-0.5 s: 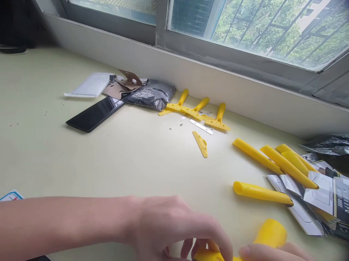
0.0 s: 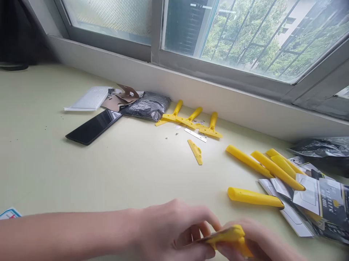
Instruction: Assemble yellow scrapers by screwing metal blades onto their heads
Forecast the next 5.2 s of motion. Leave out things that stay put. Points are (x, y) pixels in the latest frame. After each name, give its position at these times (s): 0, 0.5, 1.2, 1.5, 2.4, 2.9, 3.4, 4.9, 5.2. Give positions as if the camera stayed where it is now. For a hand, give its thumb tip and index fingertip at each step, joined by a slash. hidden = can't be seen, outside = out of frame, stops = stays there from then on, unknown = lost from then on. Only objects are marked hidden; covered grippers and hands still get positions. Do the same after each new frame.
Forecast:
long-handled yellow scraper with blade: (236, 239) (213, 225) (208, 216) (207, 215) (211, 219) (211, 220) (219, 230) (221, 231) (219, 229)
yellow plastic clamp plate: (225, 234) (199, 215) (201, 206) (199, 204) (199, 208) (201, 208) (205, 215) (206, 209) (204, 207)
small thin screwdriver: hidden (233, 206) (183, 133) (180, 133) (190, 132) (168, 137) (227, 199) (230, 201) (231, 201)
tiny metal nut: (177, 134) (177, 134) hidden hidden (185, 134) hidden hidden hidden hidden
left hand: (211, 260)/(223, 242) (216, 219)/(206, 209) (198, 225)/(200, 200) (200, 224)/(200, 200) (213, 225)/(202, 200) (208, 227)/(201, 203) (209, 233)/(200, 219) (215, 221)/(204, 220) (220, 221)/(214, 216)

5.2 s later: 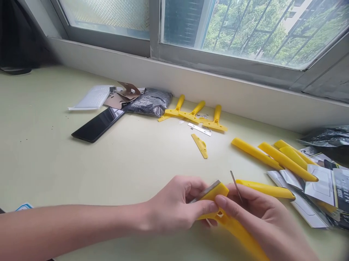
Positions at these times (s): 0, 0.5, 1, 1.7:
long-handled yellow scraper with blade: (228, 220) (221, 211) (217, 203) (211, 193)
yellow plastic clamp plate: (211, 199) (202, 195) (198, 190) (194, 182)
small thin screwdriver: (239, 192) (259, 162) (216, 137) (211, 135)
left hand: (229, 212)/(222, 208) (223, 195)/(215, 197) (216, 188)/(209, 190) (211, 180)/(204, 183)
right hand: (218, 199)/(212, 197) (247, 176)/(238, 166) (212, 137)/(210, 136) (206, 134)/(204, 134)

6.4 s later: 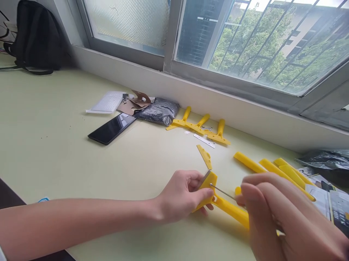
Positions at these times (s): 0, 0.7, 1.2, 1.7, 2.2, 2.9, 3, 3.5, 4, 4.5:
yellow plastic clamp plate: (206, 188) (200, 193) stops
small thin screwdriver: (236, 199) (239, 166) (236, 170) (235, 176) (234, 176) (240, 185) (241, 189) (244, 189) (239, 179) (237, 180)
left hand: (220, 191)/(215, 193) (219, 186)/(211, 185) stops
right hand: (239, 184)/(236, 200) (227, 161)/(214, 153) (229, 163)/(221, 158) (243, 179)/(217, 151) (241, 171)/(221, 164) (245, 182)/(222, 177) (242, 184)/(228, 188) (246, 183)/(226, 176) (249, 189)/(221, 166) (231, 185)/(219, 174)

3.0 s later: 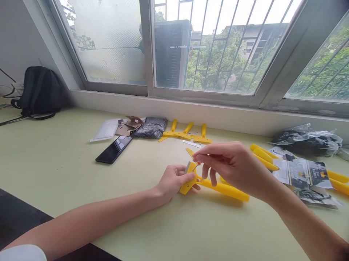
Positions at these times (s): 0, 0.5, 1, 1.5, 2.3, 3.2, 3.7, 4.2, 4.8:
right hand: (197, 158)/(195, 165) (198, 157)/(193, 158) (200, 160)/(189, 153) (193, 161)/(189, 158) (203, 162)/(193, 163) (202, 158)/(197, 161) (197, 153)/(199, 159) (196, 151)/(201, 160) (195, 152)/(202, 162)

